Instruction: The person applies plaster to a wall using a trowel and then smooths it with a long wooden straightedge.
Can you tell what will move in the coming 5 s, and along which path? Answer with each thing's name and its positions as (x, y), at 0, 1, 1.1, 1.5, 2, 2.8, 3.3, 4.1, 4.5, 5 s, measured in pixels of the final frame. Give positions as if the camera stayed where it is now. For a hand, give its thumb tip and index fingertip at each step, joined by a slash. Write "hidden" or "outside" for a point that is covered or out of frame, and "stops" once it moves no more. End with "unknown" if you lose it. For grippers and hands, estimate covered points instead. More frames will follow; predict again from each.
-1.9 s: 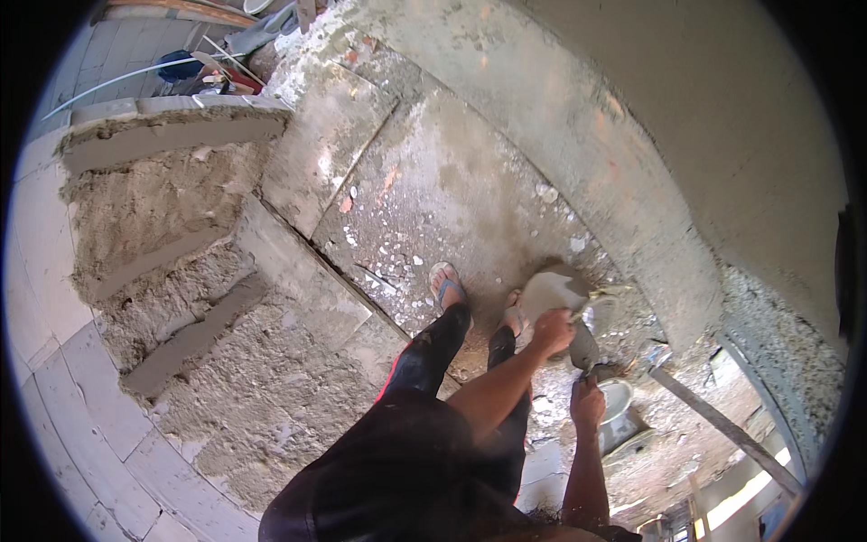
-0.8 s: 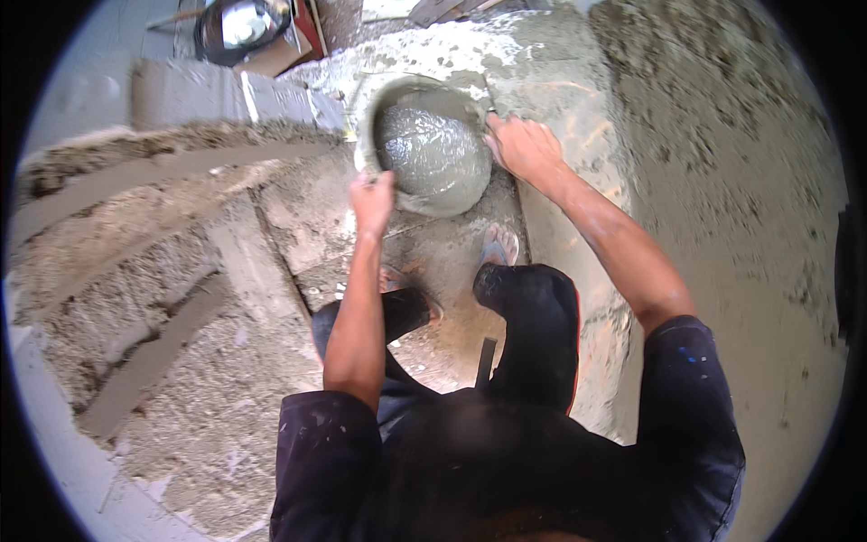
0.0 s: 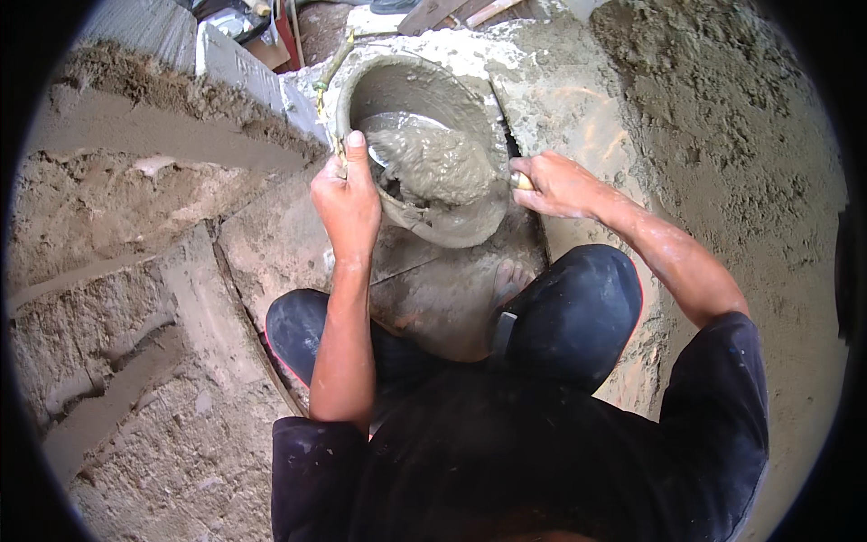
white plaster-coated bucket: (420, 146) (433, 151) (439, 148) (420, 148) (429, 144) (425, 147) (432, 144) (436, 153) (420, 149) (444, 147)
wooden-handled metal trowel: (447, 167) (495, 117) (459, 124) (446, 168) (573, 63) (449, 185) (611, 47) (453, 190) (515, 141) (589, 87)
left hand: (354, 134)/(365, 174) (354, 126)/(359, 168) (377, 124)/(378, 167) (350, 135)/(361, 170) (339, 137)/(344, 182) (367, 127)/(376, 164) (346, 130)/(352, 174) (381, 128)/(386, 164) (335, 130)/(344, 176) (384, 129)/(379, 155)
right hand: (518, 198)/(524, 180) (564, 151)/(573, 141) (515, 153)/(528, 142) (517, 200)/(520, 182) (604, 80)/(596, 83) (504, 207)/(512, 191) (646, 77)/(643, 87) (506, 216)/(512, 201) (589, 173)/(582, 159) (642, 151)/(650, 135)

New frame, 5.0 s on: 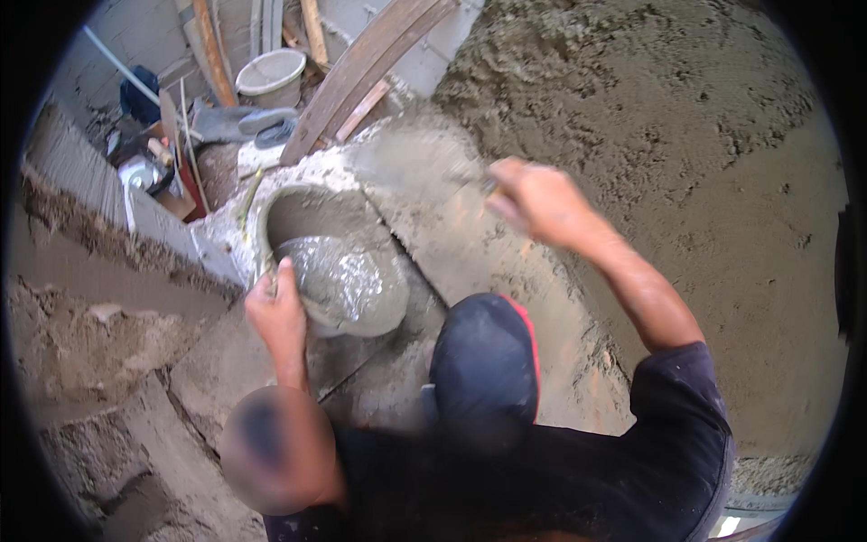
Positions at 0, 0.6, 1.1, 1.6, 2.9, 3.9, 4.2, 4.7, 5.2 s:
white plaster-coated bucket: (333, 260) (318, 268) (327, 313) outside hidden hidden hidden hidden hidden
wooden-handled metal trowel: (433, 165) (351, 273) (512, 54) (565, 296) outside hidden hidden hidden (597, 14)
left hand: (282, 257)/(284, 281) (270, 273)/(270, 293) (271, 367)/(267, 366) unknown
right hand: (494, 197)/(497, 181) (406, 277)/(408, 262) (574, 66)/(574, 87) (721, 383)/(693, 360) outside unknown

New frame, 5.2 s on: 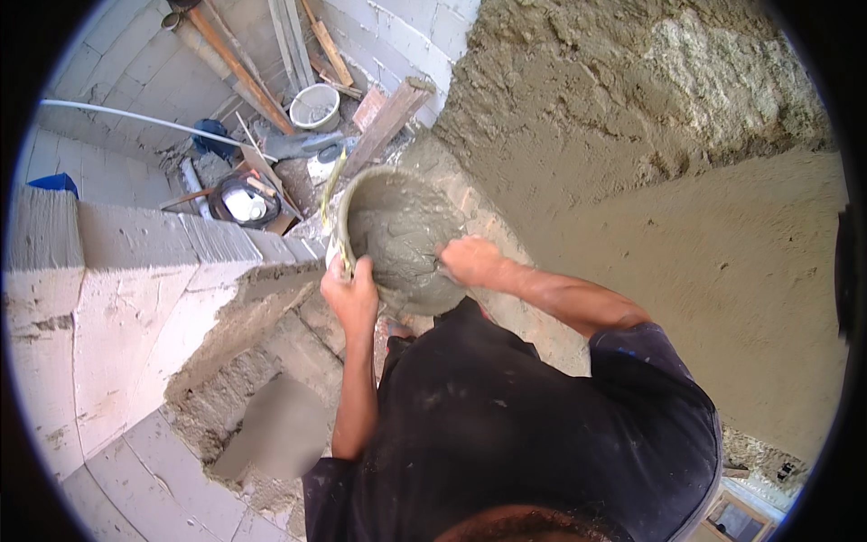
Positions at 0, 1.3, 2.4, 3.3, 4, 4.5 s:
white plaster-coated bucket: (401, 241) (405, 265) (372, 286) (475, 255) (422, 266) (413, 291)
wooden-handled metal trowel: (420, 260) (420, 249) (430, 229) (477, 213) (447, 255) outside
left hand: (361, 258)/(357, 262) (359, 283)/(355, 288) (337, 320)/(334, 319) (427, 264)/(426, 260) (378, 295)/(374, 291) (372, 321)/(371, 325)
right hand: (450, 268)/(448, 257) (455, 274)/(452, 265) (510, 239)/(504, 235) (523, 241)/(520, 233) (497, 272)/(497, 249) outside

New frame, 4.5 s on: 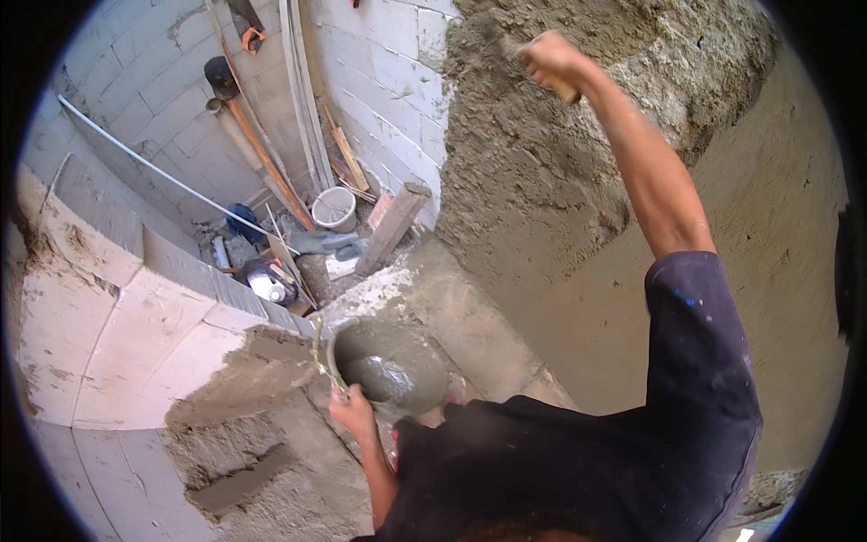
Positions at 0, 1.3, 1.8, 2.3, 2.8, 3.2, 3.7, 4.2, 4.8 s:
white plaster-coated bucket: (386, 367) (362, 359) (338, 378) (348, 384) (367, 377) (409, 337) (413, 336) (360, 360) (366, 376)
wooden-handled metal trowel: (518, 54) (389, 332) (351, 393) (344, 374) (475, 184) (416, 334) (412, 370) (382, 355) (551, 101)
left hand: (349, 391)/(348, 395) (320, 354)/(322, 347) (294, 380)/(295, 373) (313, 396)/(311, 395) (330, 398)/(330, 399) (363, 341)/(360, 347) (378, 333)/(377, 334) (318, 381)/(315, 378) (326, 398)/(324, 395)
right hand: (504, 65)/(509, 75) (429, 378)/(426, 365) (396, 416)/(398, 402) (405, 379)/(408, 362) (506, 219)/(516, 218) (458, 346)/(455, 340) (438, 391)/(436, 375) (437, 370)/(435, 351) (569, 139)/(570, 147)

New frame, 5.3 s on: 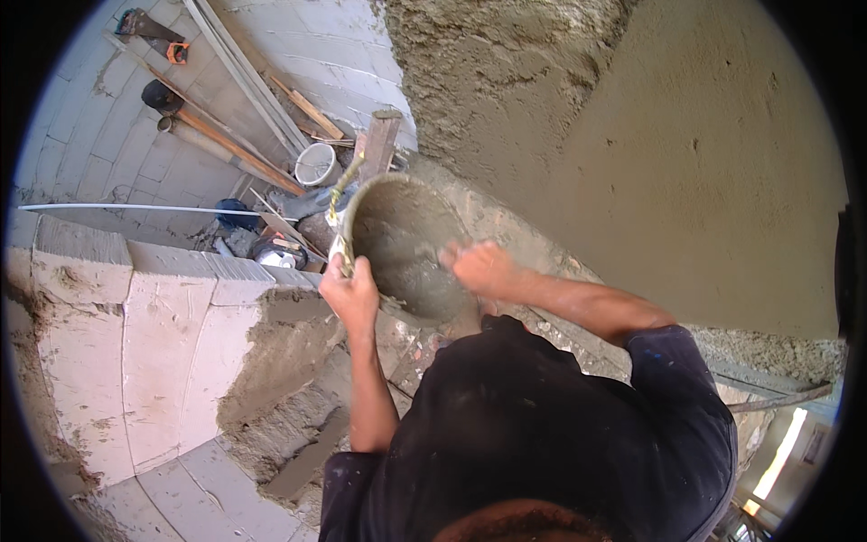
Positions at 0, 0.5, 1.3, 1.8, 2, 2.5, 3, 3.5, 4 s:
white plaster-coated bucket: (405, 248) (369, 271) (376, 310) (408, 284) (431, 259) (426, 250) (417, 307) (373, 327) (387, 321)
wooden-handled metal trowel: (420, 247) (389, 310) (380, 279) (484, 213) (436, 230) (427, 248) (430, 288) (381, 323) (391, 339)
left hand: (361, 258)/(356, 268) (332, 270)/(330, 267) (344, 331)/(342, 333) (364, 301)/(363, 305) (381, 262)/(378, 274) (369, 242)/(366, 255) (373, 299)/(366, 313) (313, 353)/(319, 359) (344, 348)/(344, 348)
right hand: (460, 259)/(453, 249) (420, 321)/(419, 304) (446, 257)/(445, 253) (531, 235)/(527, 221) (475, 267)/(469, 254) (473, 269)/(466, 257) (469, 314)/(472, 300) (435, 345)/(438, 327) (465, 321)/(463, 304)

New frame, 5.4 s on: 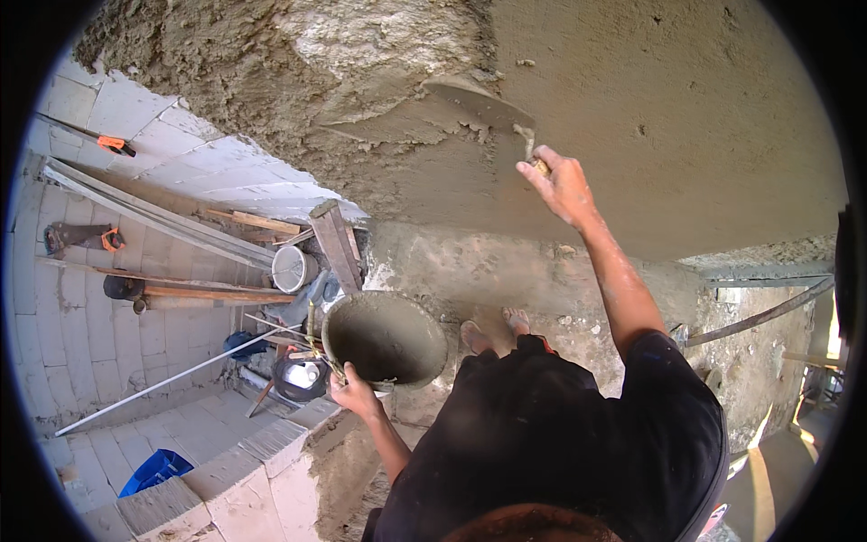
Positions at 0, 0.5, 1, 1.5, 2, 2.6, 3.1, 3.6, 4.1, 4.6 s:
white plaster-coated bucket: (383, 340) (436, 310) (478, 304) (421, 405) (421, 415) (426, 379) (426, 348) (416, 332) (438, 329) (439, 320)
wooden-handled metal trowel: (490, 111) (477, 281) (469, 262) (426, 403) (459, 445) (491, 197) (497, 113) (496, 133) (485, 152) (460, 145)
left hand: (347, 363)/(345, 361) (389, 315)/(388, 325) (451, 312)/(448, 329) (373, 438)/(384, 450) (391, 449)/(394, 446) (399, 419)/(398, 417) (396, 376)/(402, 378) (386, 360)/(389, 360) (406, 354)/(411, 358) (411, 343)/(413, 343)
right hand: (522, 165)/(537, 165) (525, 289)/(529, 277) (514, 284)/(519, 279) (481, 411)/(483, 402) (508, 421)/(507, 404) (538, 230)/(538, 212) (546, 147)/(561, 147) (521, 173)/(525, 182) (522, 188)/(536, 180) (506, 181)/(517, 165)

